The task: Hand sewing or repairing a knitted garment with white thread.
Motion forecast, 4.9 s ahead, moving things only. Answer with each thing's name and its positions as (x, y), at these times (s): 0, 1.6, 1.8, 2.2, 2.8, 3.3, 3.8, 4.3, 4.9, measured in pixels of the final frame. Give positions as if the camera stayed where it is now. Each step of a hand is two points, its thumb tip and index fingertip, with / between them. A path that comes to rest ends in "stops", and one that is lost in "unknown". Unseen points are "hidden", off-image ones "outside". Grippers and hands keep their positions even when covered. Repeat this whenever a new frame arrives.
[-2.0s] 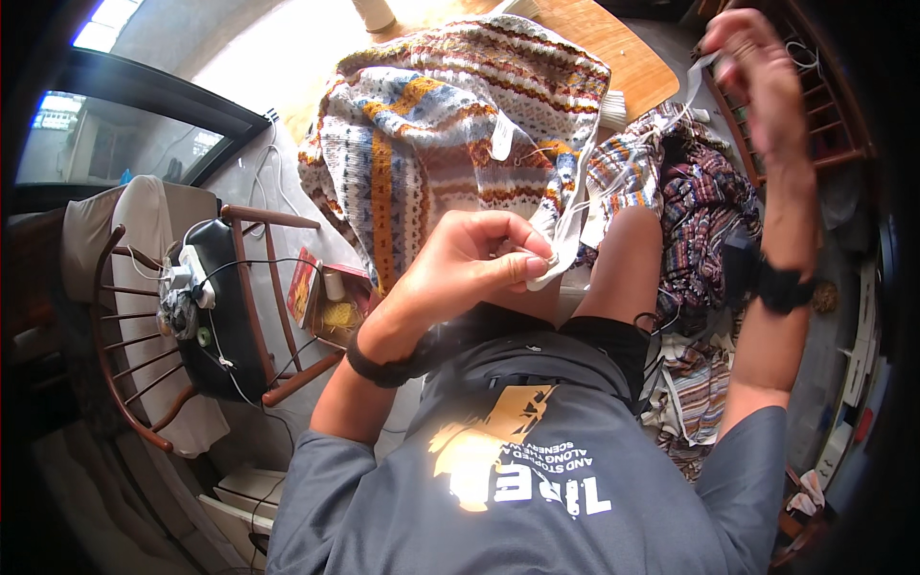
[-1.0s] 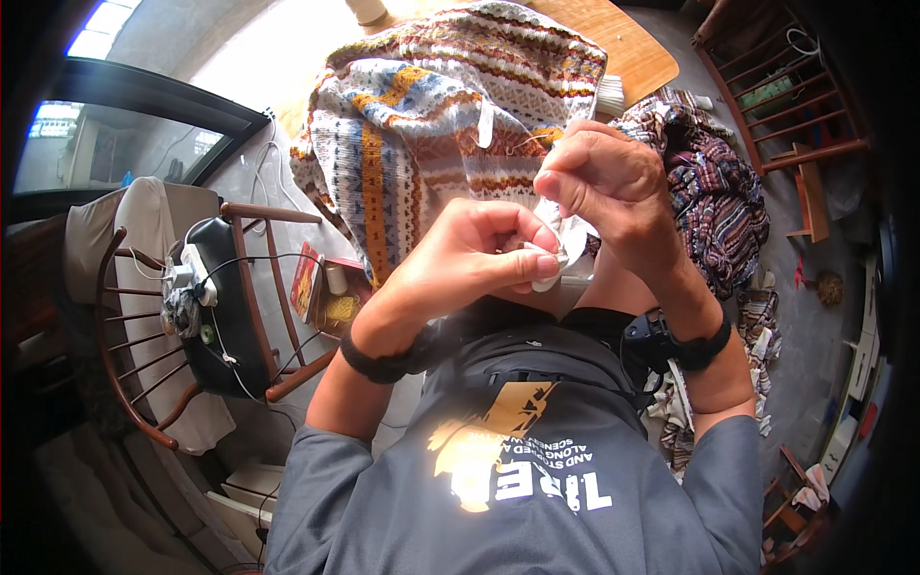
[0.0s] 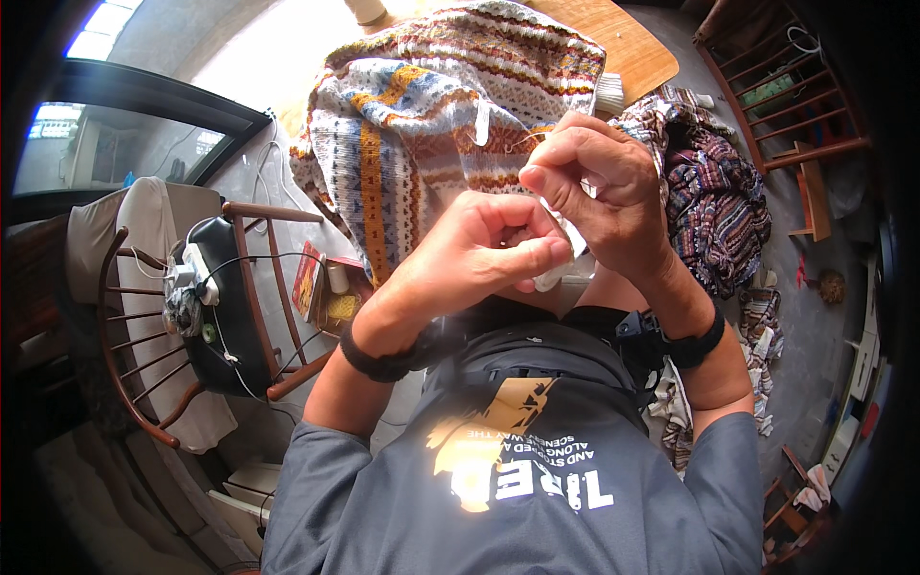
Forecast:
multicolored patterned knit sweater: (443, 129) (456, 134) (457, 135) (460, 136) (456, 138) stops
sewing needle with white thread: (535, 196) (667, 200) (751, 215) (758, 219) (581, 242) (581, 247) (580, 248) (579, 253) (576, 260)
left hand: (567, 244)/(556, 257) (563, 256)/(565, 244) (558, 250)/(560, 243) (547, 244)/(553, 245) (557, 244)/(565, 238) (563, 246)/(569, 242) (563, 249)/(567, 243) (565, 256)/(568, 249) (562, 261)/(565, 256)
right hand: (530, 174)/(540, 173) (698, 196)/(702, 161) (788, 198)/(780, 189) (791, 201)/(786, 197) (600, 249)/(591, 231) (602, 253)/(593, 238) (597, 261)/(592, 244) (597, 263)/(591, 249) (594, 262)/(590, 253)

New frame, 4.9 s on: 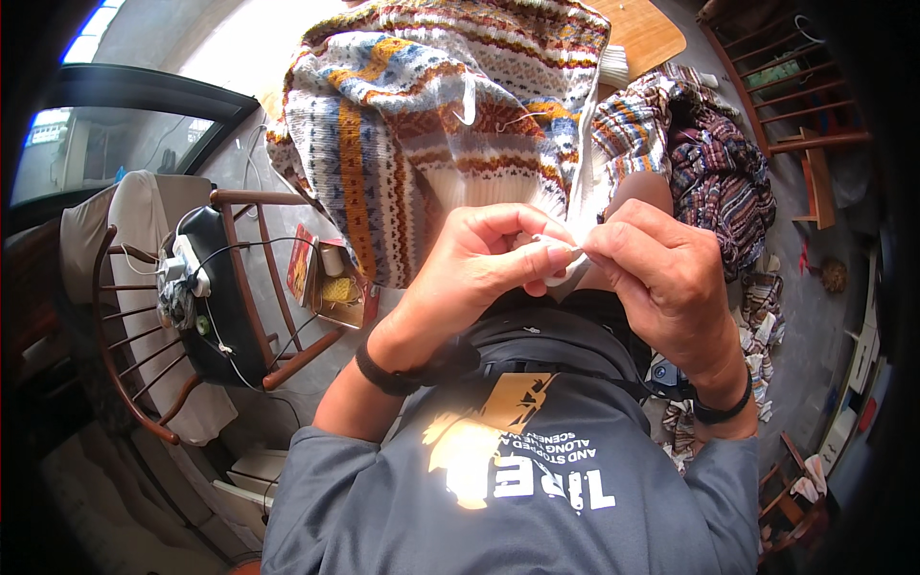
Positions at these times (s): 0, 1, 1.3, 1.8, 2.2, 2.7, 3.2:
sewing needle with white thread: (578, 249) (573, 246) (557, 246) (814, 463) (707, 327) (569, 240) (569, 239)
right hand: (598, 250)/(594, 241) (593, 248)/(587, 239) (564, 243)/(566, 237) unknown

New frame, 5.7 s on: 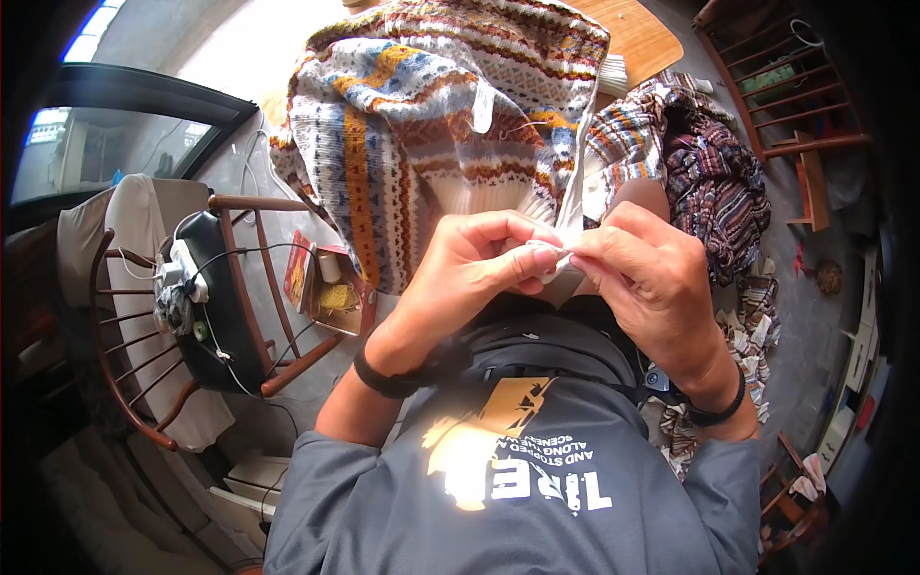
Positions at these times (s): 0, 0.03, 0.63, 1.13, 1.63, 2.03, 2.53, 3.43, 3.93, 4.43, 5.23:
sewing needle with white thread: (568, 252) (567, 252) (564, 250) (560, 257) (647, 253) (808, 473) (820, 437) (563, 235) (560, 233) (559, 237) (562, 245)
left hand: (548, 250)/(556, 244) (547, 250)/(556, 244) (549, 251)/(555, 245) (548, 255)/(554, 248) (545, 260)/(552, 246) (538, 258)/(546, 240) (534, 243)/(542, 227) (546, 251)/(555, 233) (545, 253)/(553, 234) (544, 258)/(553, 239) (540, 262)/(553, 244)
right hand: (582, 253)/(576, 238) (582, 254)/(577, 239) (584, 257)/(574, 242) (577, 258)/(571, 247) (731, 237)/(710, 228) (840, 340)/(832, 324) (830, 379)/(833, 360) (580, 240)/(577, 231) (581, 240)/(574, 230) (575, 239)/(573, 231) (574, 236)/(575, 236)

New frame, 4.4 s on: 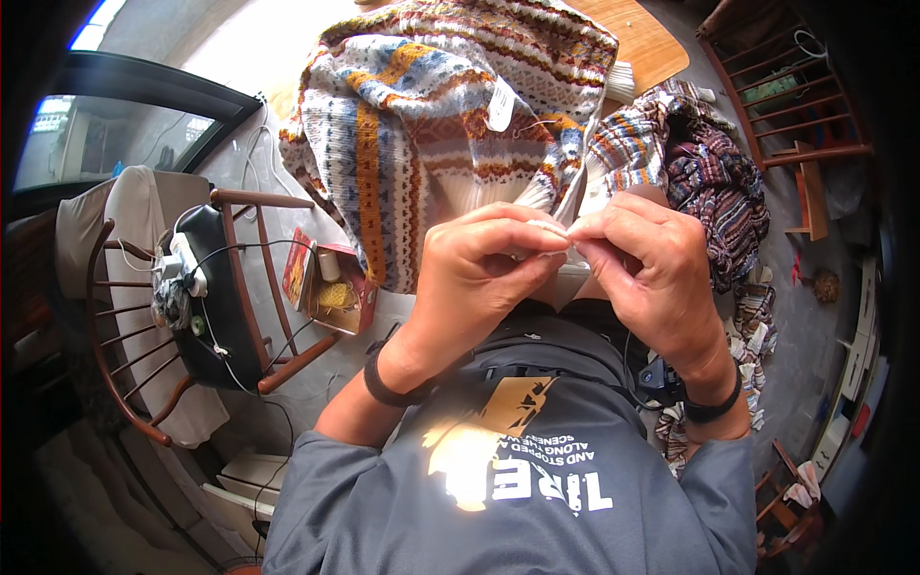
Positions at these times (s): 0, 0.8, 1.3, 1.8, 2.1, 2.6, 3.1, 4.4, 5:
sewing needle with white thread: (568, 237) (570, 245) (573, 243) (574, 243) (573, 245) (575, 247) (574, 247) (576, 249) (574, 255)
right hand: (583, 240)/(582, 232) (582, 237)/(584, 237) (594, 237)/(591, 235) (593, 249)/(586, 238) (595, 249)/(586, 239) (596, 251)/(587, 241) (596, 254)/(588, 244) (596, 254)/(594, 251) (592, 244)/(585, 240)

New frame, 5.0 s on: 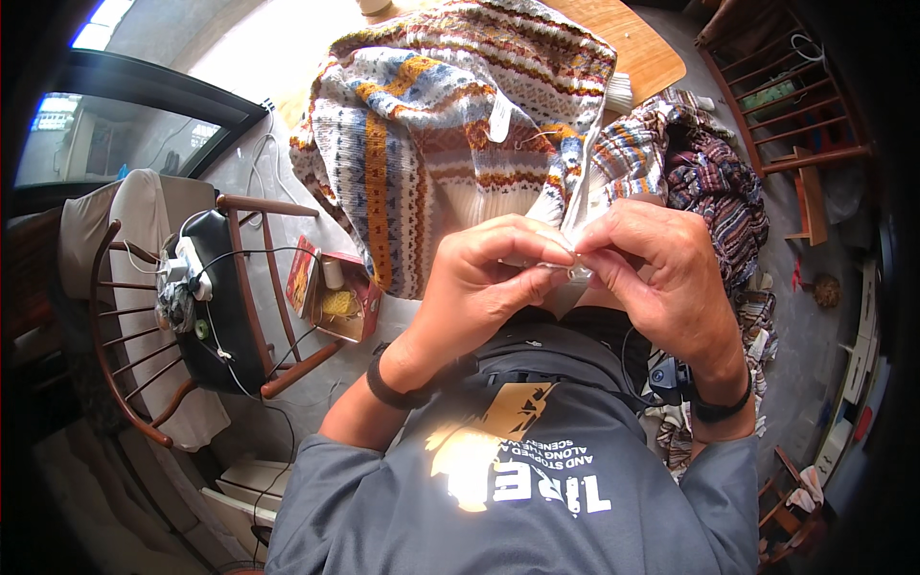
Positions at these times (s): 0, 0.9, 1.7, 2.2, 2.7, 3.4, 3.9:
sewing needle with white thread: (574, 259) (542, 271) (618, 169) (787, 44) (812, 80) (551, 254) (553, 259)
left hand: (551, 275)/(568, 261) (544, 279)/(552, 265) (540, 273)/(548, 261) (534, 265)/(542, 256) stops
right hand: (591, 248)/(583, 244) (549, 259)/(554, 256) (661, 89)/(638, 101) unknown

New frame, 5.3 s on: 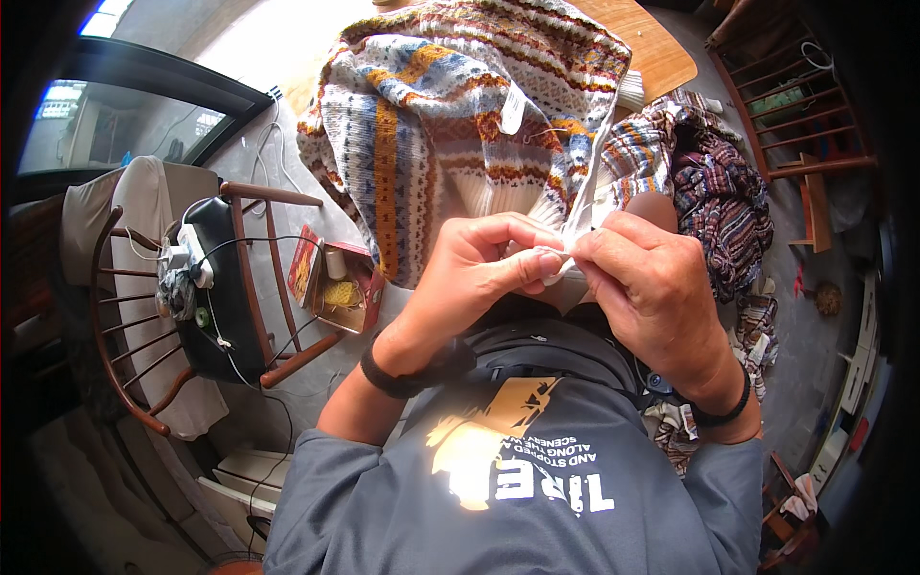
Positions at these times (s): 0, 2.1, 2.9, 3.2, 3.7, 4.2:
sewing needle with white thread: (566, 254) (770, 415) (568, 238) (564, 234) (579, 242) (586, 245)

